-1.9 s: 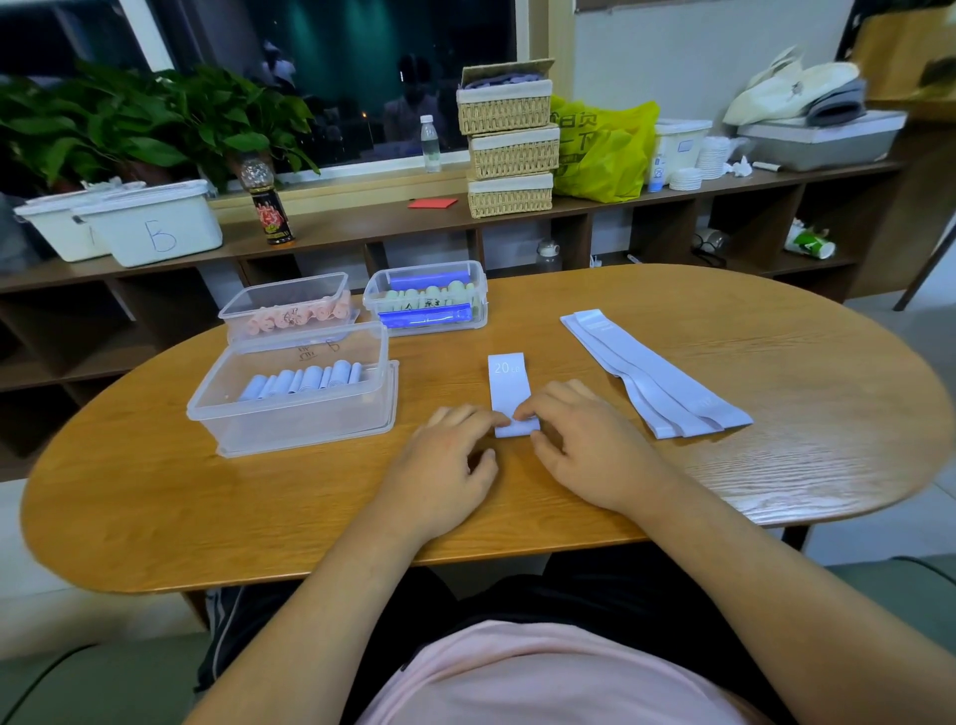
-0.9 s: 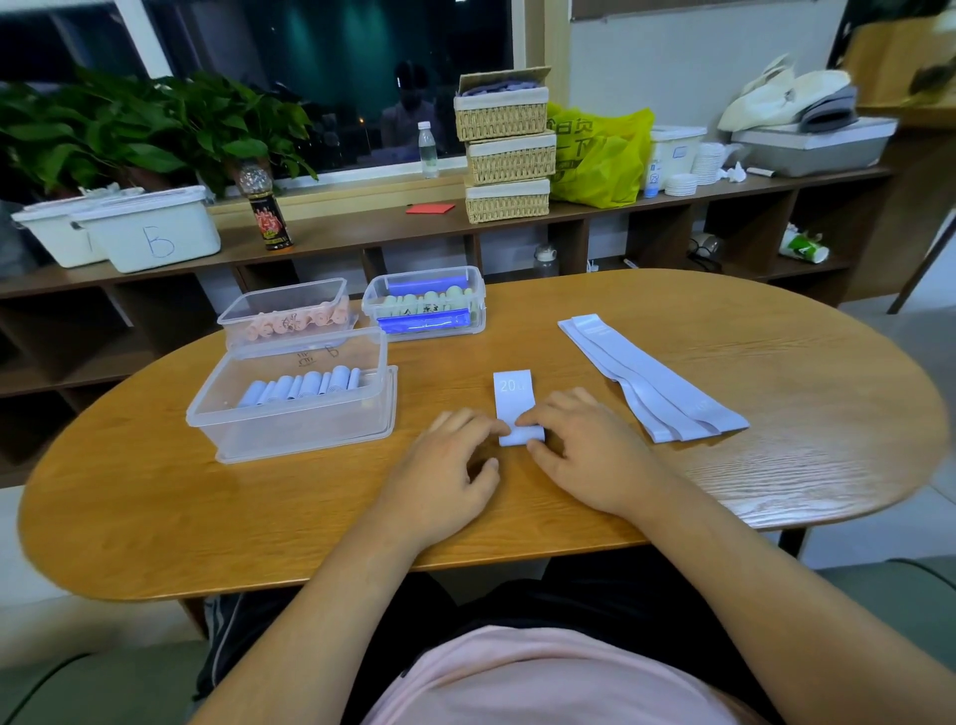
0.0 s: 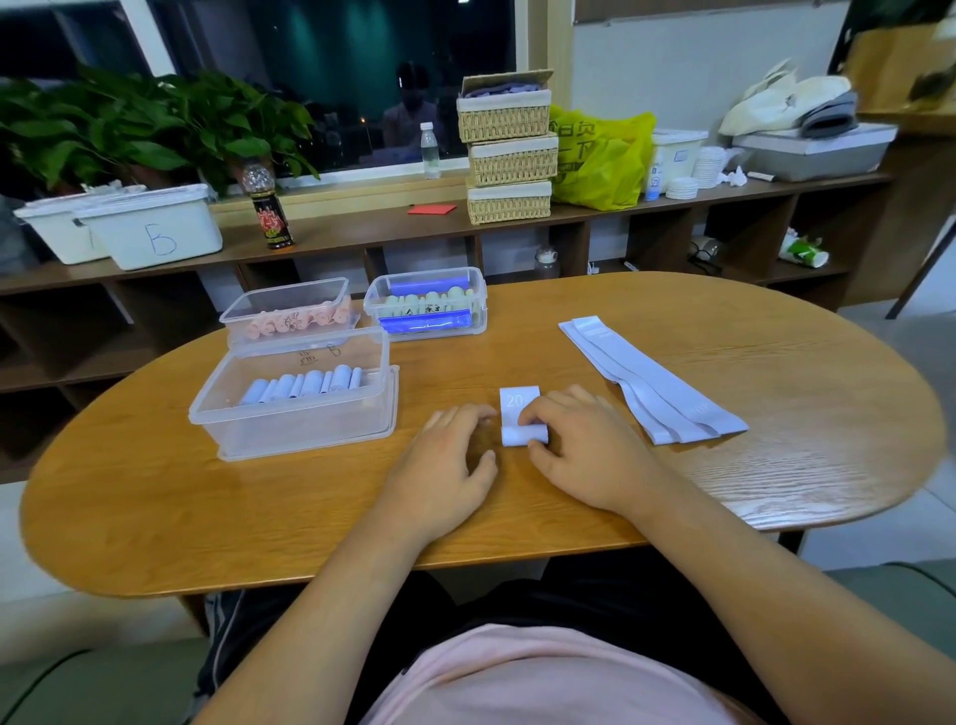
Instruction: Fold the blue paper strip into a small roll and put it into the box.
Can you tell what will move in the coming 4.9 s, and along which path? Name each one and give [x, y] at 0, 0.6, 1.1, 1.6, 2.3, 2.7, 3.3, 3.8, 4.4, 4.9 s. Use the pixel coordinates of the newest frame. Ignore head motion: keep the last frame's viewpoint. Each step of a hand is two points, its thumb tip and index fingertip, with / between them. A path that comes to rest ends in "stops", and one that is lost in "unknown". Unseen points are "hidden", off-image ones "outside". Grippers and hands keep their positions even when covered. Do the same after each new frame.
light blue paper strip: [521, 417] [522, 414] [521, 407] [524, 400] [532, 398] [527, 399] [527, 405] [545, 403] [538, 399] [422, 336]
left hand: [492, 448]/[495, 407] [505, 447]/[512, 406] [499, 451]/[516, 416] [516, 417]/[520, 385] [532, 413]/[530, 386] [538, 407]/[517, 376] [551, 428]/[534, 374] [555, 432]/[535, 377] [537, 425]/[521, 366] [310, 383]/[313, 364]
right hand: [533, 439]/[523, 427] [543, 435]/[527, 419] [539, 436]/[520, 405] [555, 423]/[544, 388] [545, 411]/[541, 385] [540, 409]/[528, 385] [542, 409]/[512, 403] [538, 408]/[528, 395] [531, 401]/[532, 389] [420, 340]/[419, 311]

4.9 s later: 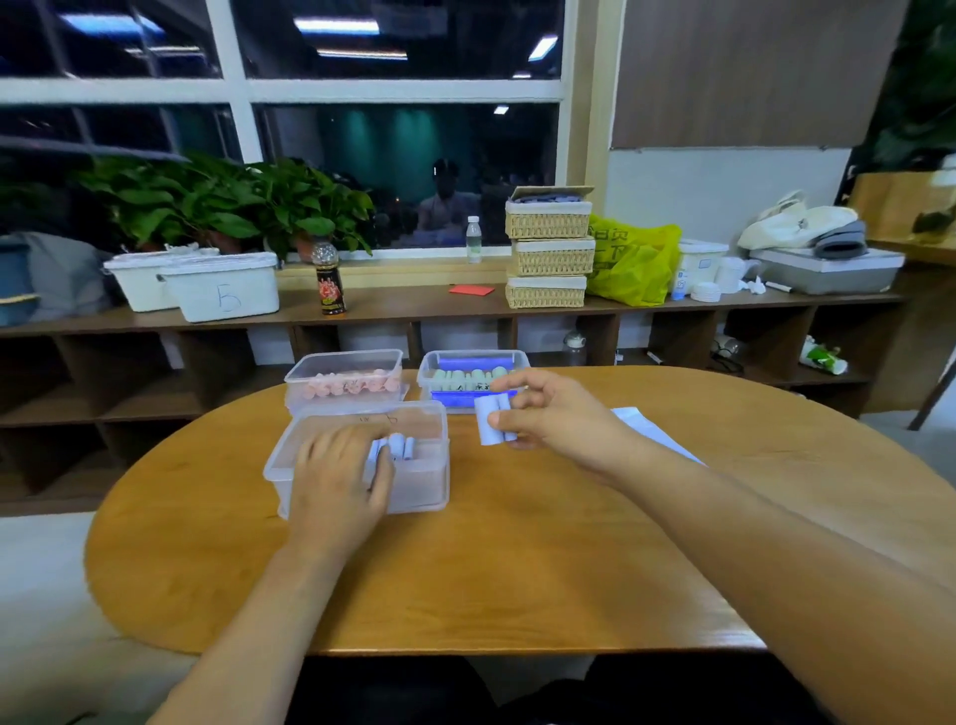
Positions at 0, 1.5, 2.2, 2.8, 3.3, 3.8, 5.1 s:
light blue paper strip: [494, 419] hidden [424, 445] stops
light blue paper strip: [657, 432] [657, 432] [657, 432] [657, 432] [697, 465] [632, 394] [578, 445]
left hand: [382, 452]/[384, 433] [355, 451]/[358, 458] [438, 478]/[438, 475] [563, 487]/[566, 481] [549, 480]/[554, 476] [570, 470]/[562, 439] [538, 478]/[527, 462]
right hand: [492, 422]/[491, 395] [406, 434]/[404, 424] [504, 425]/[512, 448] [655, 436]/[641, 422] [639, 401]/[635, 406] [595, 313]/[588, 315] [632, 401]/[627, 400]

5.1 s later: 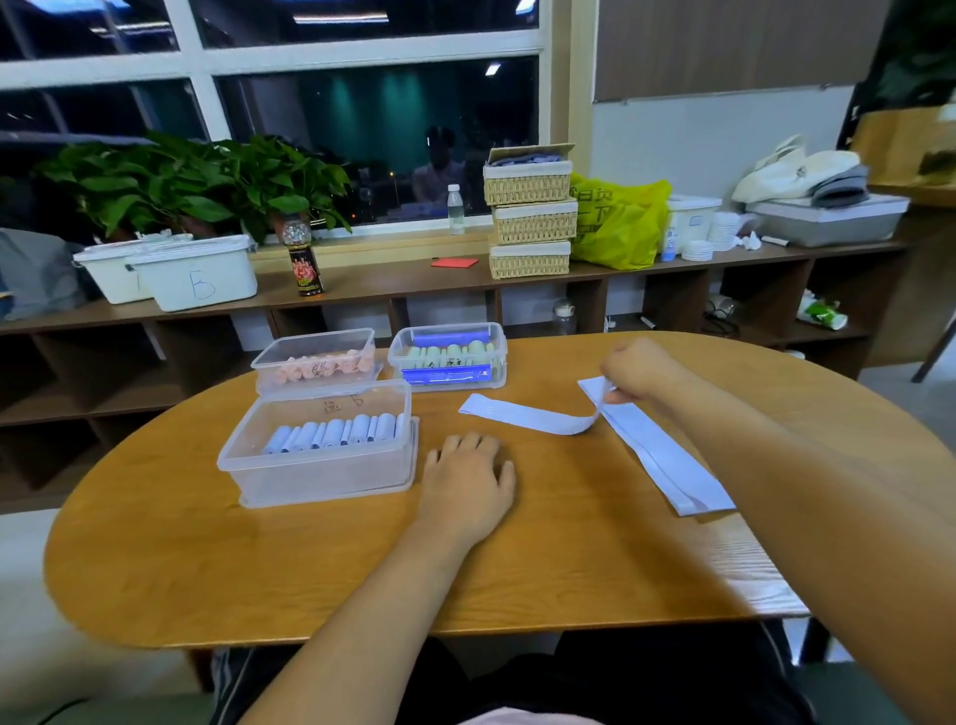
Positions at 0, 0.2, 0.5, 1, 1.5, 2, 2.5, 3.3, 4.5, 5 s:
light blue paper strip: [544, 420] [539, 428] [548, 440] [564, 475] [580, 481] [577, 490] [576, 490] [571, 484] stops
left hand: [508, 454]/[500, 438] [509, 454]/[503, 433] [504, 460]/[504, 442] [523, 482]/[528, 462] [529, 490]/[535, 466] [559, 566]/[569, 530] [574, 577]/[560, 518] [558, 560]/[575, 537] [559, 559]/[570, 535] [559, 553]/[564, 509]
right hand: [608, 370]/[605, 369] [608, 426]/[605, 429] [618, 487]/[601, 465] [599, 524]/[607, 523] [606, 553]/[606, 536] [591, 584]/[581, 531] [578, 583]/[559, 510] [580, 541]/[586, 545] [590, 546]/[585, 551] [597, 540]/[575, 532]

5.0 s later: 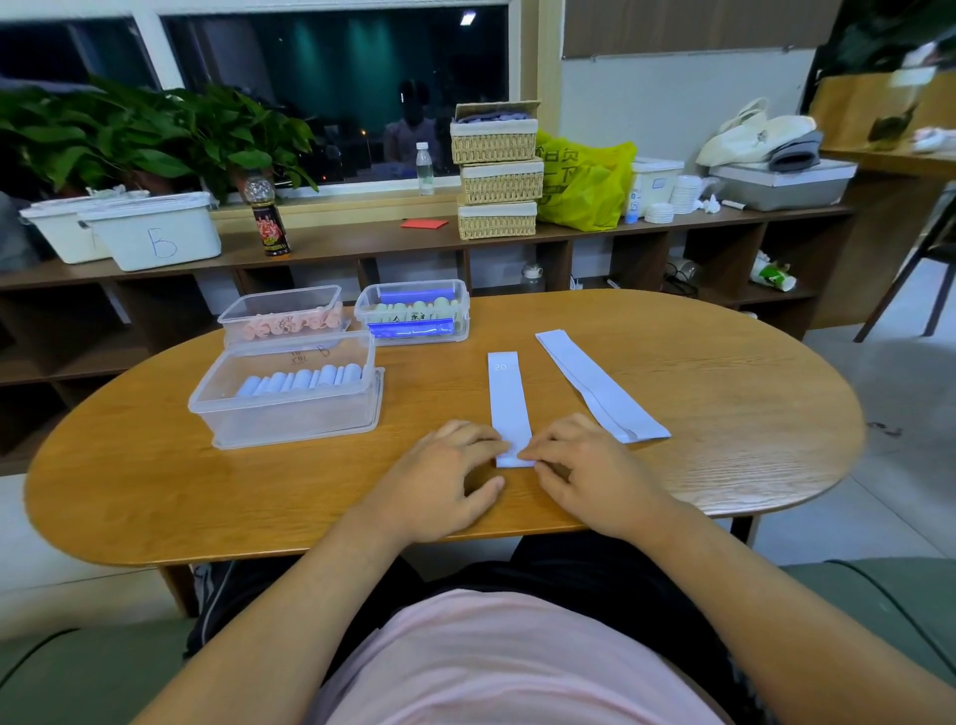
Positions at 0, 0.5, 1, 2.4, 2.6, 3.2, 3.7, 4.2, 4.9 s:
light blue paper strip: [509, 408] [508, 400] [507, 391] [509, 410] [510, 408] [507, 396] [508, 389] [508, 382] [514, 401]
left hand: [503, 474]/[511, 439] [503, 463]/[511, 427] [497, 446]/[505, 414] [476, 447]/[504, 436] [477, 446]/[506, 432] [479, 441]/[512, 412] [504, 404]/[506, 381] [511, 386]/[507, 370] [517, 409]/[508, 393]
right hand: [538, 464]/[520, 458] [544, 453]/[519, 445] [535, 433]/[511, 418] [516, 444]/[511, 436] [516, 440]/[509, 418] [525, 431]/[509, 404] [542, 416]/[534, 386] [537, 421]/[529, 390] [519, 412]/[522, 385]

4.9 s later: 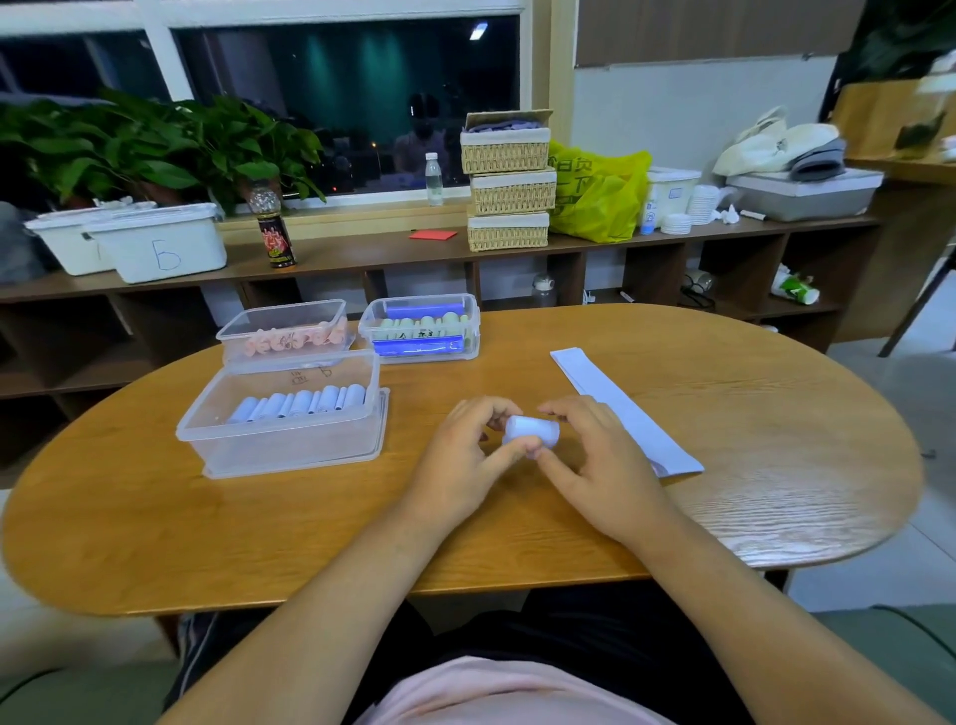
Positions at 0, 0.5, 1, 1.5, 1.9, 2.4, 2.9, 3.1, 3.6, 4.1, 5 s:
light blue paper strip: [530, 432] [540, 426] [535, 446] [539, 445] [524, 435] [332, 377] [204, 417] hidden hidden hidden [230, 452]
left hand: [534, 441]/[524, 422] [554, 464]/[533, 391] [549, 467]/[537, 421] [546, 465]/[531, 423] [527, 465]/[510, 390] [234, 428]/[221, 405] [168, 424]/[184, 409] [168, 423]/[189, 410] [165, 423]/[188, 410] [166, 422]/[188, 409] [502, 447]/[498, 445]
right hand: [537, 444]/[539, 413] [552, 422]/[529, 417] [548, 421]/[516, 437] [532, 443]/[526, 436] [521, 433]/[520, 425] [350, 379]/[360, 353] [222, 407]/[233, 409] [220, 422]/[231, 418] [213, 449]/[227, 436] [209, 440]/[222, 426] [583, 418]/[575, 402]

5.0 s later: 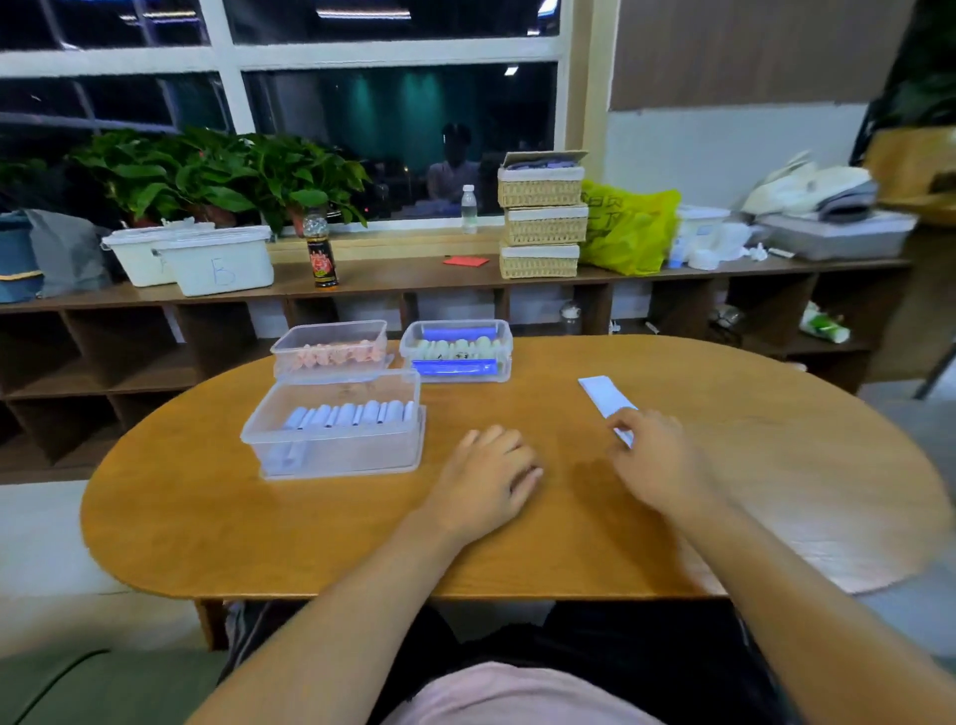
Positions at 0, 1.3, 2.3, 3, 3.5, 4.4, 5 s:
light blue paper strip: [615, 410] [615, 398] [600, 471] [589, 481] [588, 409] [533, 430] [533, 442]
left hand: [539, 468]/[533, 466] [534, 447]/[513, 401] [553, 484]/[554, 453] [541, 482]/[545, 447] [527, 432]/[527, 407] [504, 453]/[504, 434] [540, 503]/[539, 502]
right hand: [615, 445]/[607, 429] [609, 359]/[623, 373] [593, 422]/[596, 416] [586, 460]/[556, 423] [579, 328]/[567, 330] [530, 371]/[531, 357] [587, 448]/[562, 433]

